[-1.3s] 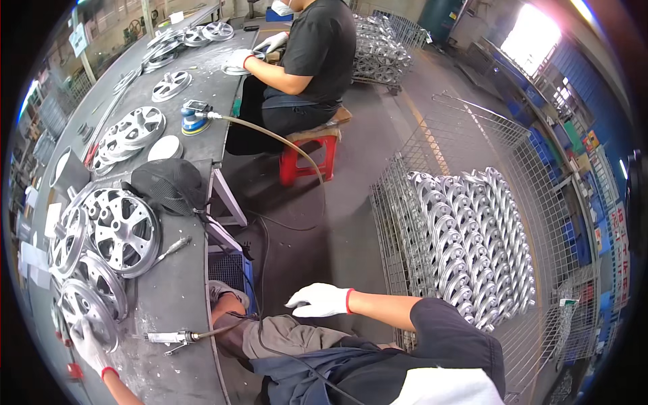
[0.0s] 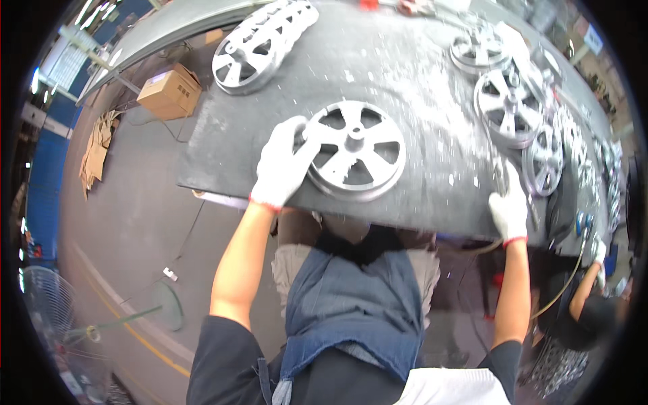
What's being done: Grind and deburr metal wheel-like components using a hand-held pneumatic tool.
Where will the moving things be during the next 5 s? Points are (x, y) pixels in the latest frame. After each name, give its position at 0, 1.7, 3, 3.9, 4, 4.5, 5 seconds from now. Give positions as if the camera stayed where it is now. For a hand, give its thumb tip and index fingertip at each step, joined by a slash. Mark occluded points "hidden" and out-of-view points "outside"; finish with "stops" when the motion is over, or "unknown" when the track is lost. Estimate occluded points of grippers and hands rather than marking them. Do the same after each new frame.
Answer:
silver spoked metal wheel: (353, 149) (357, 150) (348, 144) (376, 76) (375, 89) (380, 107) (417, 133)
pneumatic file tool with air hose: (501, 180) (525, 188) (473, 176) (449, 176) (446, 176) (426, 233) (432, 226)
left hand: (314, 143)/(302, 124) (257, 223)/(260, 227) (322, 142)/(302, 130) (407, 65)/(380, 39) (404, 68)/(375, 45) (413, 88)/(391, 51) (450, 145)/(442, 105)
right hand: (496, 194)/(504, 161) (517, 196)/(529, 187) (462, 185)/(463, 174) (435, 201)/(468, 168) (432, 203)/(463, 168) (416, 263)/(436, 220) (430, 258)/(444, 216)

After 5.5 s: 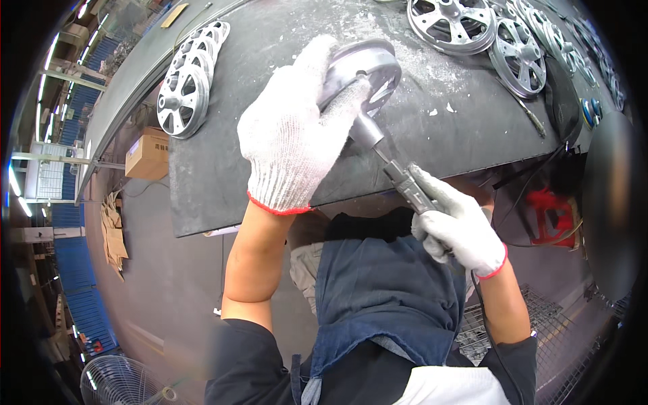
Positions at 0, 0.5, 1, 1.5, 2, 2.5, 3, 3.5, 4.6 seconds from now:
silver spoked metal wheel: (356, 89) (330, 100) (357, 83) (345, 88) (364, 77) (362, 84) (354, 78) (353, 90) (330, 101)
pneumatic file tool with air hose: (409, 189) (388, 192) (417, 173) (414, 178) (418, 162) (418, 170) (419, 168) (416, 173) (401, 176)
left hand: (361, 90)/(322, 45) (320, 99)/(277, 49) (360, 76)/(335, 39) (327, 93)/(302, 49) (348, 83)/(328, 36) (348, 87)/(346, 45) (353, 61)/(331, 34) (328, 96)/(329, 56) (302, 97)/(288, 55)
right hand: (424, 214)/(418, 165) (390, 238)/(391, 174) (421, 203)/(414, 149) (423, 219)/(412, 171) (430, 201)/(417, 149) (429, 201)/(419, 155) (426, 211)/(418, 151) (435, 197)/(421, 145) (415, 209)/(399, 153)

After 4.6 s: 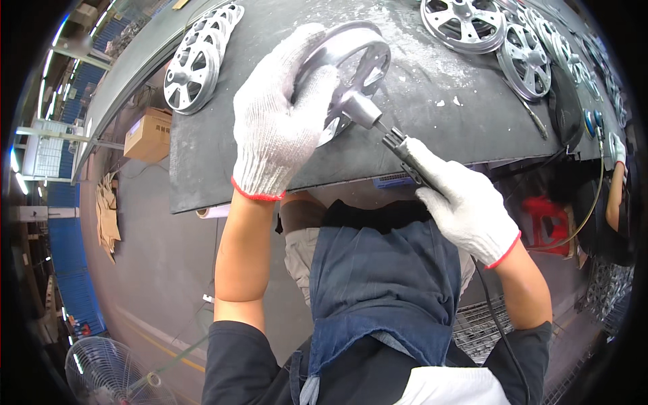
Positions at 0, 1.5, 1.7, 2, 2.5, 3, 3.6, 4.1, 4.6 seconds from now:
silver spoked metal wheel: (342, 85) (371, 70) (370, 71) (373, 71) (366, 72) (347, 64) (362, 64) (367, 61) (356, 72)
pneumatic file tool with air hose: (409, 158) (448, 125) (433, 134) (419, 128) (444, 107) (446, 128) (437, 109) (436, 122) (421, 132)
left hand: (320, 71)/(311, 31) (386, 39)/(369, 13) (386, 41)/(368, 15) (374, 36)/(363, 18) (362, 35)/(340, 21) (358, 28)/(330, 5) (385, 24)/(363, 5) (400, 19)/(374, 1) (356, 41)/(326, 18)
right hand: (421, 193)/(409, 135) (454, 156)/(444, 101) (439, 161)/(427, 107) (428, 162)/(418, 101) (459, 147)/(447, 99) (443, 161)/(439, 105) (459, 131)/(429, 96) (457, 145)/(429, 111) (429, 157)/(411, 108)

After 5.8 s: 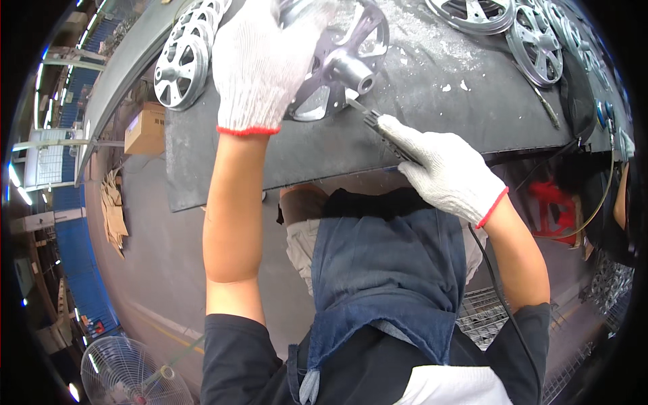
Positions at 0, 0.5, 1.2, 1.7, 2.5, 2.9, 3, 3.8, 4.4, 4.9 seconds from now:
silver spoked metal wheel: (330, 58) (312, 62) (300, 96) (304, 96) (285, 104) (282, 112) (296, 115) (294, 112) (290, 110) (257, 121)
pneumatic file tool with air hose: (395, 140) (403, 145) (374, 184) (364, 186) (375, 187) (379, 207) (361, 195) (350, 212) (368, 215) (456, 133)
left hand: (319, 11)/outside (300, 25)/(267, 18) (274, 66)/(260, 39) (282, 59)/(272, 31) (263, 78)/(242, 48) (276, 52)/(263, 26) (290, 56)/(283, 28) (277, 62)/(267, 40) (267, 69)/(262, 50) (204, 113)/(199, 100)
right hand: (408, 161)/(388, 120) (408, 169)/(398, 135) (383, 209)/(360, 160) (379, 213)/(347, 168) (384, 220)/(365, 171) (393, 250)/(366, 189) (382, 231)/(353, 180) (381, 239)/(334, 197) (385, 259)/(357, 196) (438, 180)/(439, 137)

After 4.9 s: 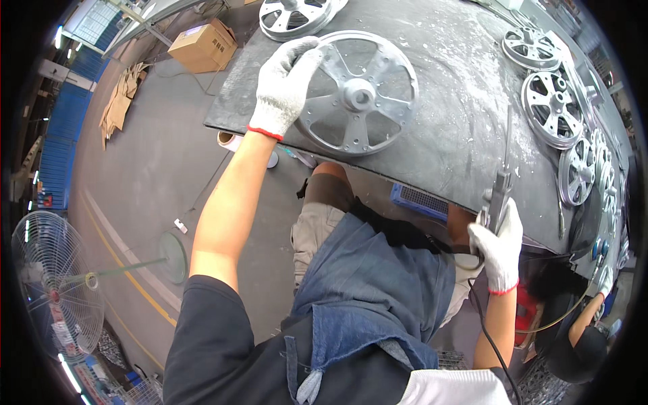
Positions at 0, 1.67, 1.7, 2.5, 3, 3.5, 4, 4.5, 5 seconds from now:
silver spoked metal wheel: (355, 94) (388, 160) (386, 160) (379, 165) (379, 165) (387, 168) (376, 164) (380, 165) (389, 168)
pneumatic file tool with air hose: (498, 200) (455, 224) (453, 222) (426, 235) (416, 240) (481, 157) (481, 169) (480, 151) (465, 229)
left hand: (317, 54)/(316, 41) (394, 158)/(378, 136) (391, 155)/(374, 134) (375, 159)/(368, 141) (373, 164)/(367, 143) (385, 162)/(381, 144) (372, 156)/(365, 138) (380, 157)/(371, 142) (388, 163)/(380, 146)
right hand: (469, 228)/(483, 197) (445, 243)/(473, 197) (443, 246)/(470, 200) (436, 255)/(431, 215) (427, 259)/(421, 220) (481, 184)/(493, 154) (432, 361)/(424, 358) (482, 189)/(495, 146) (455, 243)/(495, 205)

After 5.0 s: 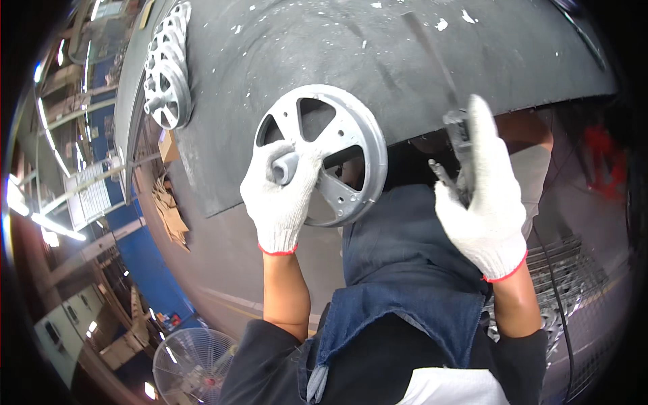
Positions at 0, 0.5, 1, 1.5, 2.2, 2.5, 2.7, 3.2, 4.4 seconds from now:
pneumatic file tool with air hose: (462, 148) (433, 180) (418, 193) (416, 196) (416, 183) (432, 177) (446, 174) (452, 170) (434, 185)
left hand: (312, 153)/(292, 145) (309, 161)/(289, 148) (309, 163)/(288, 153) (307, 163)/(287, 154) (308, 162)/(287, 152) (309, 156)/(292, 149) (314, 151)/(294, 144) (324, 148)/(301, 142) (318, 167)/(294, 157)
right hand: (454, 179)/(467, 100) (437, 217)/(431, 153) (427, 220)/(410, 168) (426, 225)/(410, 174) (434, 203)/(410, 158) (432, 215)/(428, 146) (432, 223)/(437, 145) (452, 207)/(436, 154) (440, 222)/(417, 176)

